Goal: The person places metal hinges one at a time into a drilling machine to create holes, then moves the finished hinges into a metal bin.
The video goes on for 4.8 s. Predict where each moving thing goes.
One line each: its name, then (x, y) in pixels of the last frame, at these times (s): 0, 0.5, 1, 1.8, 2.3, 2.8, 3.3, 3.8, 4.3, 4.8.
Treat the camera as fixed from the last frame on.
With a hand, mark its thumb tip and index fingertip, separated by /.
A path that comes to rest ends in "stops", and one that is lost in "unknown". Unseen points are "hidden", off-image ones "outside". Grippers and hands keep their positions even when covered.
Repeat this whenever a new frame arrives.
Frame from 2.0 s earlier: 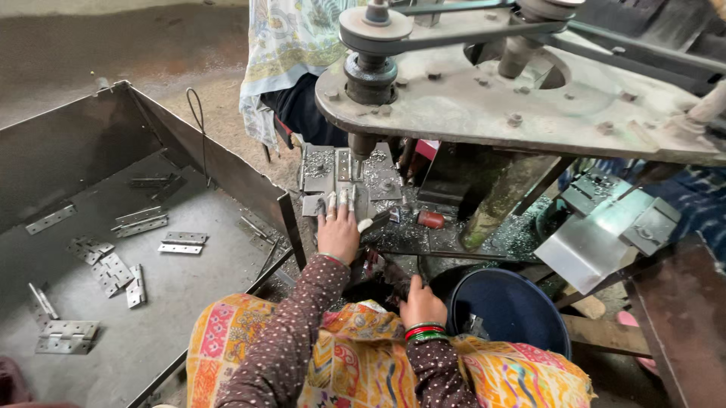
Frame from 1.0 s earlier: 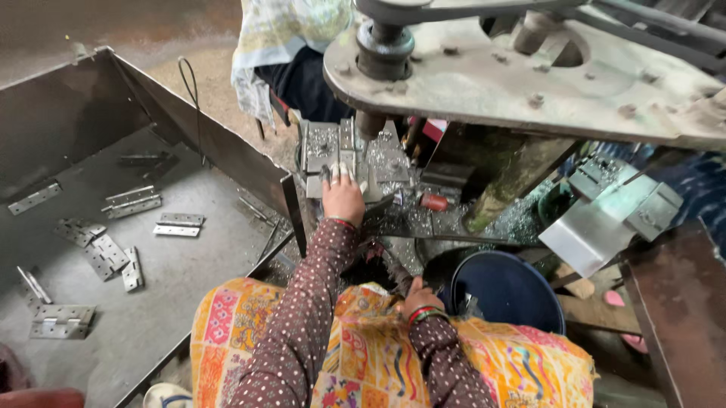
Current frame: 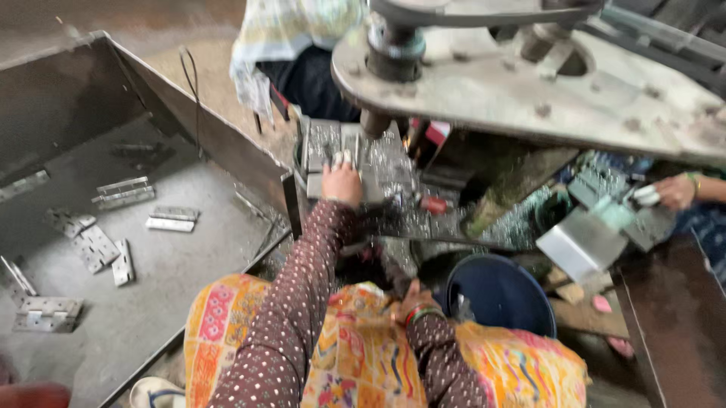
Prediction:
steel hinge: (351, 151) (351, 148) (353, 197) (343, 190) (354, 171) (352, 163) (352, 157) (353, 153) (358, 158) (358, 158)
steel hinge: (172, 219) (172, 219) (172, 219) (172, 219) (172, 219) (172, 219) (172, 219) (172, 219) (172, 219) (156, 232)
left hand: (357, 186)/(352, 184) (358, 178)/(354, 176) (358, 222)/(359, 201) (365, 214)/(344, 193) (360, 191)/(356, 181) (357, 187)/(354, 182) (356, 184)/(352, 181) (355, 187)/(353, 187) (322, 186)/(322, 181) (199, 227)/(155, 215)
right hand: (398, 321)/(420, 286) (396, 315)/(419, 280) (410, 291)/(421, 272) (410, 289)/(421, 273) (396, 314)/(423, 284) (396, 312)/(420, 281) (398, 303)/(421, 280) (403, 305)/(425, 276) (406, 300)/(429, 285) (403, 294)/(423, 278)

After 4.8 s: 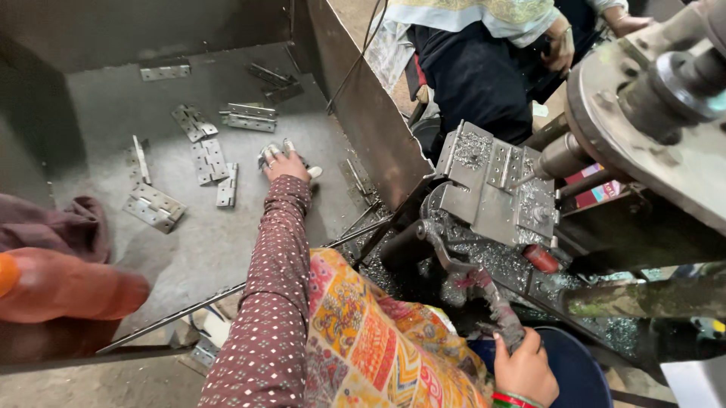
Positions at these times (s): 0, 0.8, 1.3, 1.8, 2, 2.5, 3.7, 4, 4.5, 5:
cloth-wrapped drill lever: (497, 306) (503, 310) (506, 313) (507, 320) (506, 319) (510, 325) (506, 320) (508, 316) (485, 317) (490, 311)
steel hinge: (504, 167) (504, 167) (504, 167) (504, 167) (504, 167) (504, 167) (504, 167) (503, 163) (509, 157) (508, 150)
steel hinge: (284, 160) (256, 202) (296, 215) (331, 229) (354, 199) (455, 187) (498, 225) (502, 202) (507, 195) (506, 188)
left hand: (317, 170)/(285, 141) (246, 199)/(242, 188) (283, 208)/(275, 196) (329, 231)/(329, 217) (336, 215)/(342, 202) (431, 200)/(446, 185) (489, 255)/(484, 237) (497, 220)/(490, 206) (502, 216)/(493, 203) (496, 211)/(492, 204)
right hand: (497, 335)/(527, 331) (499, 337)/(529, 336) (502, 339)/(532, 339) (500, 341)/(529, 341) (498, 341)/(528, 342) (501, 342)/(530, 343) (499, 339)/(525, 337) (498, 336)/(528, 336) (472, 350)/(497, 345) (471, 351)/(509, 334)

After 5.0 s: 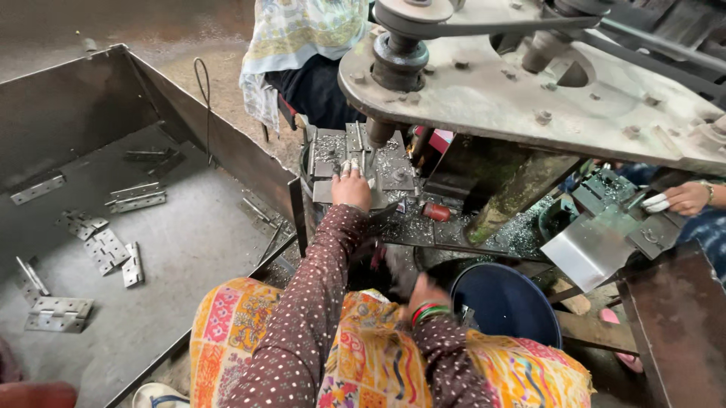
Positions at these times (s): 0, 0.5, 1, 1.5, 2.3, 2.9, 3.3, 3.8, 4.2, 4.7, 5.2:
steel hinge: (357, 163) (357, 155) (355, 152) (357, 161) (355, 183) (357, 179) (358, 172) (357, 172) (359, 163) (361, 152) (358, 152)
left hand: (362, 185)/(360, 181) (360, 181)/(357, 179) (357, 180)/(356, 182) (360, 201)/(356, 195) (351, 200)/(351, 184) (364, 194)/(358, 187) (366, 192)/(359, 187) (360, 195)/(357, 191) (362, 189)/(360, 188) (364, 181)/(361, 178) (364, 182)/(360, 184)
right hand: (400, 308)/(424, 279) (402, 303)/(426, 276) (403, 303)/(424, 277) (407, 294)/(424, 276) (405, 289)/(424, 271) (407, 293)/(425, 275) (405, 303)/(427, 280) (399, 317)/(424, 286) (400, 317)/(425, 284) (402, 313)/(423, 289) (402, 310)/(427, 282)

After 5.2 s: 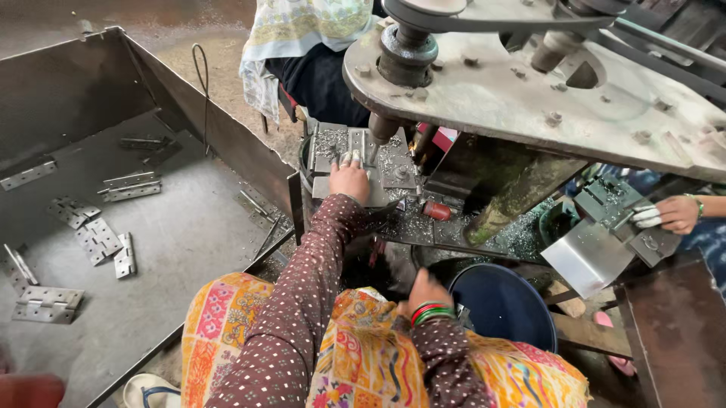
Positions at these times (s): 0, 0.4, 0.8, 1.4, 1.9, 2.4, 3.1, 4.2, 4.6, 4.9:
cloth-wrapped drill lever: (400, 267) (394, 274) (390, 271) (382, 274) (381, 275) (385, 271) (408, 270) stops
steel hinge: (125, 256) (125, 256) (117, 267) (161, 270) (170, 263) (186, 273) (420, 272) (404, 272) (410, 264) (369, 204)
left hand: (364, 178)/(360, 179) (332, 193)/(332, 186) (151, 261)/(126, 262) (154, 283)/(151, 271) (163, 275)/(155, 260) (176, 272)/(179, 260) (404, 291)/(409, 276) (384, 272)/(389, 259) (397, 287)/(401, 274) (374, 225)/(377, 213)
right hand: (399, 308)/(424, 280) (407, 289)/(430, 279) (419, 280)/(441, 272) (415, 282)/(438, 270) (413, 284)/(435, 270) (414, 283)/(436, 269) (424, 268)/(418, 259) (426, 262)/(420, 254) (428, 258)/(416, 259) (417, 261)/(410, 251)

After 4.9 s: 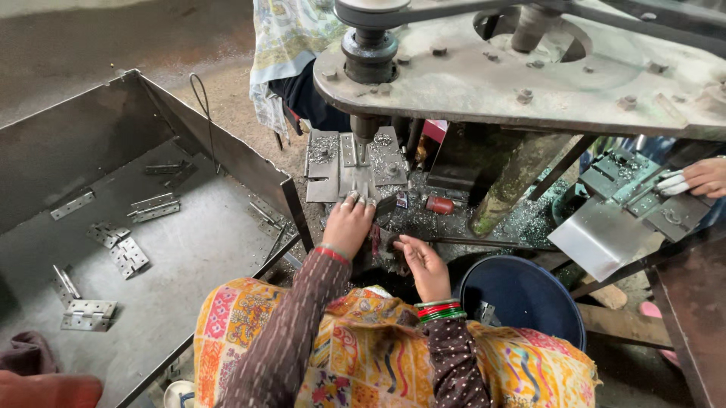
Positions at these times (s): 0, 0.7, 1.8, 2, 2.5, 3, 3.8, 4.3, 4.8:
cloth-wrapped drill lever: (389, 246) (391, 242) (392, 264) (392, 262) (392, 251) (389, 249) (397, 256) (393, 256) (390, 263)
steel hinge: (354, 151) (351, 142) (345, 131) hidden hidden hidden hidden hidden hidden
steel hinge: (356, 195) (349, 173) (349, 160) (348, 159) (350, 147) (347, 166) (346, 179) (356, 179) (351, 170)
left hand: (365, 216)/(367, 204) (356, 195)/(353, 190) (352, 191)/(350, 185) (353, 185)/(351, 182) (354, 177)/(354, 178) (357, 194)/(353, 191) (352, 193)/(353, 184) (368, 198)/(358, 191) (364, 190)/(357, 182)
right hand: (408, 246)/(402, 238) (400, 255)/(421, 237) (402, 304)/(426, 277) (404, 295)/(425, 276) (404, 291)/(428, 268) (410, 277)/(423, 262) (407, 280)/(424, 263) (409, 280)/(426, 267) (402, 297)/(426, 273)

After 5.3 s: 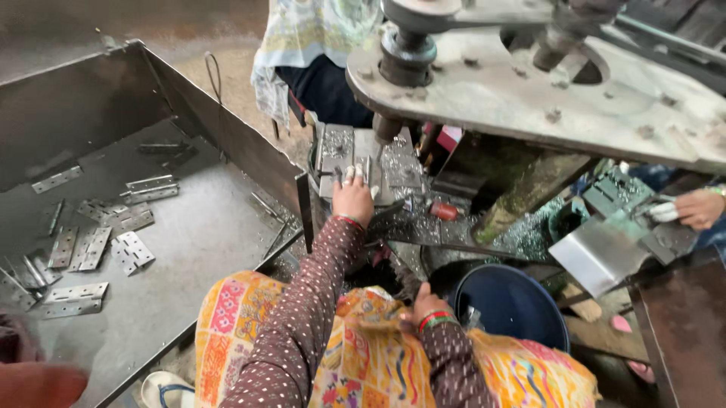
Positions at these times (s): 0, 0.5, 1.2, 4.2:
steel hinge: (362, 172) (364, 165) (363, 160) (356, 154)
left hand: (367, 193)/(364, 188) (367, 192)/(365, 189) (369, 188)/(368, 185) (171, 280)/(168, 252)
right hand: (402, 319)/(426, 290) (403, 318)/(431, 286) (411, 300)/(437, 280) unknown

